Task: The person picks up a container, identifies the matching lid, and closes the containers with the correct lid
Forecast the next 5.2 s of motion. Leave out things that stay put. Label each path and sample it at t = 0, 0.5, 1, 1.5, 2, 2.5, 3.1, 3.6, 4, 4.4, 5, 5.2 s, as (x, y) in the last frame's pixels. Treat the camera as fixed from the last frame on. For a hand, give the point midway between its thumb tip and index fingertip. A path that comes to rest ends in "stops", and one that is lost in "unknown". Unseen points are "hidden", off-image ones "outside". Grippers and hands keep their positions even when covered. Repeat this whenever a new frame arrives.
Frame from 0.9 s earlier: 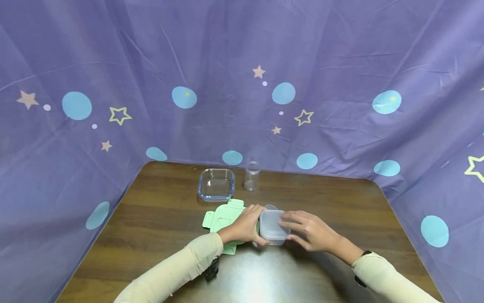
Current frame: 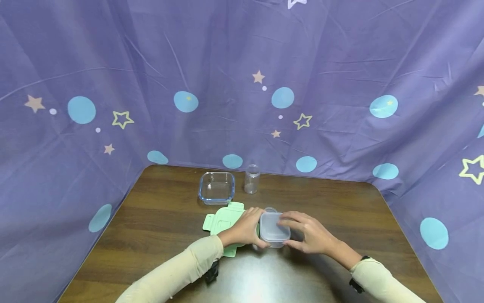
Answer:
square translucent plastic container with lid: (273, 229) (274, 228) (274, 228) (274, 229) (263, 220) (245, 204) (219, 187) (199, 177) (188, 176) (178, 182) (176, 189) (175, 192)
left hand: (264, 231) (266, 228) (267, 227) (266, 228) (255, 220) (237, 205) (212, 187) (192, 178) (180, 176) (170, 182) (168, 189) (167, 192)
right hand: (275, 233) (272, 229) (270, 223) (269, 209) (274, 199) (270, 208) (268, 212) stops

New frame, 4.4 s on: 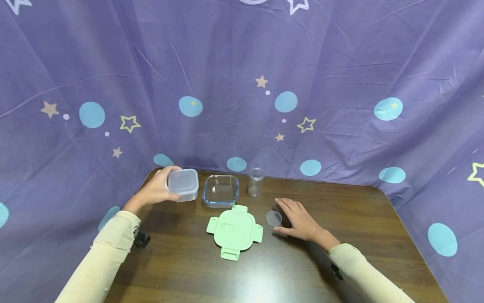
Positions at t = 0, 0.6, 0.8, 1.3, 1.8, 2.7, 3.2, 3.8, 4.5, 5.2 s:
square translucent plastic container with lid: (183, 184) (180, 191) (180, 194) (180, 197) (182, 197) stops
left hand: (175, 184) (173, 192) (172, 194) (171, 196) (174, 196) (174, 196) (175, 197) (176, 197) (177, 196) (181, 187)

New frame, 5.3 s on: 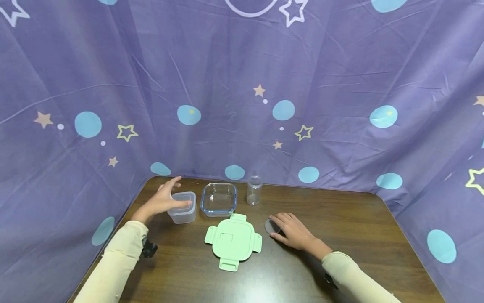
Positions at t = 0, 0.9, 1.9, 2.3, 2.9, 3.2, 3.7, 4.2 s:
left hand: (180, 190) (229, 176) (248, 183) stops

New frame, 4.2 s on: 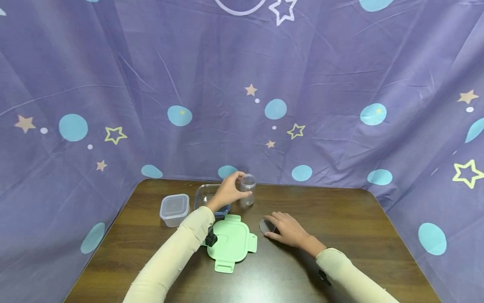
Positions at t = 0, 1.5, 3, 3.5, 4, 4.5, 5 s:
small clear cylindrical jar: (247, 189) (253, 198) (264, 223) (266, 229) (268, 231) stops
small round translucent lid: (268, 226) (268, 227) (277, 225) (280, 223) (282, 224) stops
left hand: (244, 185) (250, 195) (261, 222) (263, 227) (265, 229) stops
right hand: (259, 226) (259, 225) (266, 227) (269, 223) (271, 225) stops

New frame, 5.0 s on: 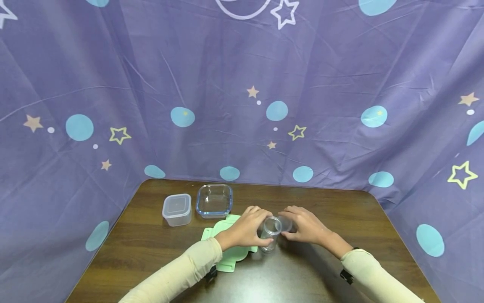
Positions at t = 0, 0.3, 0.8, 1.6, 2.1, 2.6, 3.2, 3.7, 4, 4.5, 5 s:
small round translucent lid: (284, 223) (284, 222) (283, 220) (277, 221) (274, 222) stops
right hand: (275, 223) (275, 222) (274, 221) (267, 221) (262, 223) stops

